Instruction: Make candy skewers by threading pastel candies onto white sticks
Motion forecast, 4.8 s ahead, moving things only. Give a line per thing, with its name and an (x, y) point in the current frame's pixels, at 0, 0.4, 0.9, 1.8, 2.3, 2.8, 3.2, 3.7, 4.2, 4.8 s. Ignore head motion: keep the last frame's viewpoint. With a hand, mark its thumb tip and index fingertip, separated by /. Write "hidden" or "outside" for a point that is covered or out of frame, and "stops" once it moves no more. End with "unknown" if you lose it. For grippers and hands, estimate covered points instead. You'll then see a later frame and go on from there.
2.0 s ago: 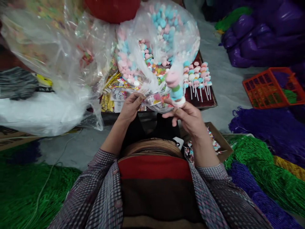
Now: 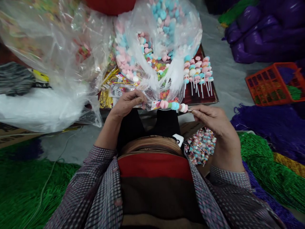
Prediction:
pink-topped pastel candy skewer: (174, 106) (199, 73) (154, 81) (178, 68) (165, 97) (169, 102) (167, 104) (160, 105) (158, 91) (156, 90)
clear printed candy wrapper: (152, 104) (155, 99) (153, 100) (145, 91) (143, 94) (146, 98) (147, 101) (145, 100) (141, 80) (144, 80)
left hand: (143, 99)/(145, 102) (144, 97)/(145, 100) (151, 101)/(150, 102) (135, 94)/(135, 96) (133, 93)/(131, 98) (136, 96)/(136, 98) (138, 97)/(139, 99) (141, 95)/(141, 96) (135, 79)/(139, 83) (154, 86)/(153, 86)
right hand: (190, 111)/(188, 113) (190, 101)/(189, 102) (161, 96)/(159, 97) (177, 92)/(172, 95) (179, 105)/(173, 106) (186, 106)/(180, 106) (185, 107)/(180, 106) (176, 105)/(173, 106) (167, 103)/(166, 104) (162, 106)/(160, 107)

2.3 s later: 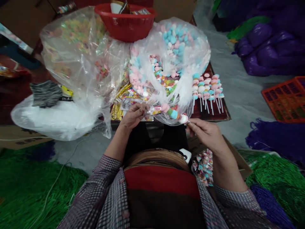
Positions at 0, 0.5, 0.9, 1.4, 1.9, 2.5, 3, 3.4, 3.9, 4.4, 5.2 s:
pink-topped pastel candy skewer: (173, 114) (177, 118) (175, 120) (169, 121) (167, 109) (165, 108) (161, 109) (163, 113) (164, 111) (160, 111) (153, 108)
clear printed candy wrapper: (152, 110) (155, 114) (155, 117) (154, 117) (151, 100) (155, 100) (153, 100) (157, 100) (155, 96) (152, 102) (147, 97)
left hand: (143, 111)/(141, 113) (146, 113)/(146, 113) (148, 113)/(148, 114) (151, 113)/(151, 113) (147, 100)/(150, 101) (164, 106)/(163, 104) (156, 89)/(162, 96) (162, 98)/(164, 103) (170, 110)/(169, 111) (162, 92)/(160, 92) (148, 102)/(154, 88)
right hand: (188, 124)/(182, 123) (195, 125)/(189, 123) (194, 126)/(189, 124) (184, 122)/(182, 123) (176, 120)/(175, 120) (170, 122)/(169, 122) (173, 122)/(170, 121) (173, 125)/(168, 130) (172, 124)/(169, 124) (172, 123)/(168, 123) (165, 124)/(159, 124)

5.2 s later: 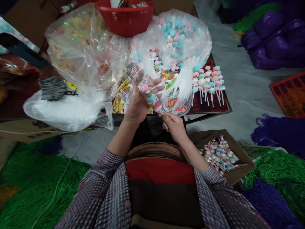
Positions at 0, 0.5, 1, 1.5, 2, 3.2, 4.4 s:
pink-topped pastel candy skewer: (151, 98) (143, 95) (143, 95) (144, 91) (153, 83) (153, 86) (112, 85)
clear printed candy wrapper: (144, 86) (139, 91) (140, 91) (142, 89) (152, 80) (153, 83) (112, 83)
left hand: (144, 88)/(151, 78) (155, 86)/(152, 95) (137, 81)/(145, 80) (150, 88)/(156, 94) (161, 101)/(157, 109) (159, 103)/(157, 110) (119, 95)/(121, 101)
right hand: (163, 114)/(158, 116) (160, 115)/(157, 116) (161, 116)/(156, 120) (158, 113)/(155, 118) (163, 110)/(162, 114) (169, 104)/(164, 106) (135, 87)/(135, 88)

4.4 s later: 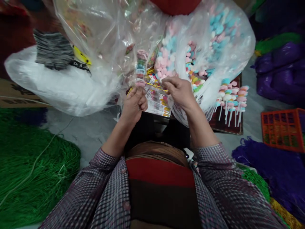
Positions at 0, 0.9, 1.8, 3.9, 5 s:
pink-topped pastel candy skewer: (140, 72) (134, 72) (156, 77) (169, 117) hidden
clear printed candy wrapper: (141, 69) (134, 69) (157, 73) (169, 120) hidden
gold twist tie: (158, 85) (160, 72) (150, 92) (170, 97) hidden
left hand: (143, 86)/(144, 94) (137, 85)/(137, 92) unknown
right hand: (162, 82)/(160, 83) (160, 77)/(160, 79) (154, 94)/(152, 97) (172, 94)/(169, 99) unknown

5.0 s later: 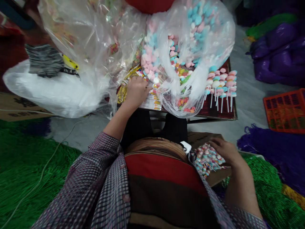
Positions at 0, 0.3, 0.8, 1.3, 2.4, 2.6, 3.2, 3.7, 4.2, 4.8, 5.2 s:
clear printed candy wrapper: hidden hidden hidden (150, 92) (149, 86) (149, 81) (162, 82) (168, 92) (174, 97) (169, 89) (168, 88)
left hand: (149, 87)/(146, 89) (149, 87)/(148, 88) (148, 84)/(148, 85) (146, 81)/(147, 80) (141, 70)/(141, 74) (143, 72)/(141, 77) (144, 79)/(148, 76) (166, 91)/(158, 97) (170, 96)/(162, 103) (170, 91)/(163, 98) (167, 90)/(157, 98)

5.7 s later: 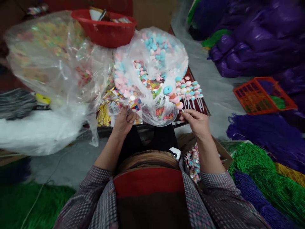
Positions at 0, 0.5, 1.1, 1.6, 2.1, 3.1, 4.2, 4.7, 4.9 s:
clear printed candy wrapper: (131, 105) (133, 110) (136, 113) (136, 113) (137, 112) (134, 121) (136, 111) (125, 106) (121, 102)
blue-topped pastel candy skewer: (173, 98) (157, 113) (160, 114) (160, 116) (170, 101) (126, 111) (152, 115) (148, 110) (146, 111)
left hand: (126, 102)/(128, 114) (125, 105)/(128, 115) (128, 111)/(130, 115) (129, 111)/(130, 116) (131, 105)/(129, 115) (134, 106)/(130, 115) (129, 104)/(127, 113) (101, 95)/(126, 97) (108, 95)/(126, 92)
right hand: (181, 113)/(180, 112) (173, 120)/(171, 119) (178, 120)/(175, 119) (177, 121)/(175, 120) (175, 117)/(175, 118) (147, 120)/(146, 122) (173, 122)/(171, 121) (165, 122)/(163, 122) (163, 122)/(159, 125)

